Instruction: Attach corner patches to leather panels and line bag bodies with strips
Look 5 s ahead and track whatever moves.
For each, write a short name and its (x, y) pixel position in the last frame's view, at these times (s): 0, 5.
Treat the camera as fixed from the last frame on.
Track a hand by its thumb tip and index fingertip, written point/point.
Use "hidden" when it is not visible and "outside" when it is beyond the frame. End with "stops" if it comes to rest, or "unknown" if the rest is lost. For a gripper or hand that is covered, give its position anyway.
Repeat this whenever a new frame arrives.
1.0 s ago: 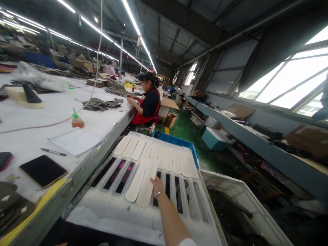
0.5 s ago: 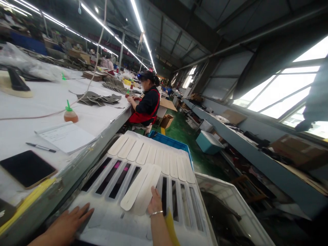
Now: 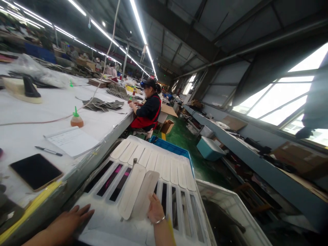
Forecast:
white slit strip with olive lining: (132, 191) outside
white slit strip with olive lining: (145, 195) (166, 231)
left hand: (63, 237)/(94, 211) (46, 240)/(57, 235)
right hand: (150, 192)/(146, 191) (157, 223)/(160, 194)

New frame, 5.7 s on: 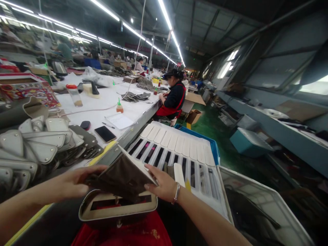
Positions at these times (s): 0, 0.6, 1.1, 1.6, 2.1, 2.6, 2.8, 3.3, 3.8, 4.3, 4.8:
white slit strip with olive lining: (128, 171) (118, 195) (113, 200) (123, 204) (122, 196) (125, 203) (122, 203) (122, 203) (115, 204) stops
olive leather bag body: (119, 208) (118, 209) (115, 214) (123, 214) (123, 210) (126, 211) (123, 210) (123, 206) (113, 207) stops
right hand: (146, 188)/(146, 166) (129, 219)/(134, 178) (121, 219)/(129, 181) (137, 201)/(141, 194) (136, 186)/(141, 185) (142, 197)/(144, 196) (136, 196)/(138, 195) (134, 197)/(132, 187) (154, 194)/(154, 188) (156, 199)/(149, 191) (154, 191)/(148, 188)

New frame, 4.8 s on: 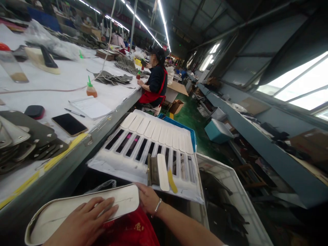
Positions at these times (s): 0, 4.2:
olive leather bag body: (84, 213) (90, 214)
right hand: (136, 189)/(130, 186) (140, 194)/(139, 197)

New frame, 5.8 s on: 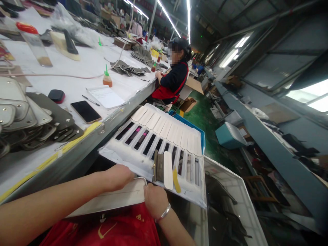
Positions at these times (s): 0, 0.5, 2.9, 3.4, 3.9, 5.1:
white slit strip with olive lining: (108, 199) (110, 193) (105, 193) (103, 196) (104, 198) (105, 194)
left hand: (128, 179)/(128, 184) (95, 167)/(95, 171) unknown

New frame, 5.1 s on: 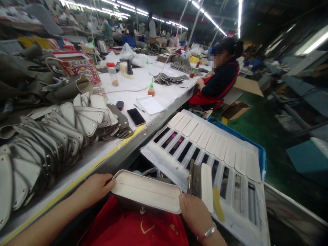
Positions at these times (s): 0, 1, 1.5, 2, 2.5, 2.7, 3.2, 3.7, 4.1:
white slit strip with olive lining: (147, 191) (147, 191) (147, 191) (149, 189) (139, 191) (138, 191) (145, 195) (147, 197) (146, 198)
olive leather bag body: (146, 201) (146, 200) (146, 200) (147, 197) (139, 193) (138, 193) (144, 202) (146, 203) (146, 204)
left hand: (116, 179)/(111, 188) (119, 179)/(112, 188) (116, 173)/(110, 186) (122, 178)/(110, 181) (161, 211)/(171, 208) (165, 213)/(173, 208) (172, 188)/(167, 193) (172, 188)/(168, 194) (173, 191)/(169, 194)
right hand: (181, 196)/(182, 203) (182, 195)/(183, 204) (182, 194)/(182, 204) (181, 192)/(182, 202) (180, 199)/(182, 205) (180, 197)/(182, 204) (180, 198)/(181, 204) (181, 198)/(182, 205) (183, 196)/(180, 210)

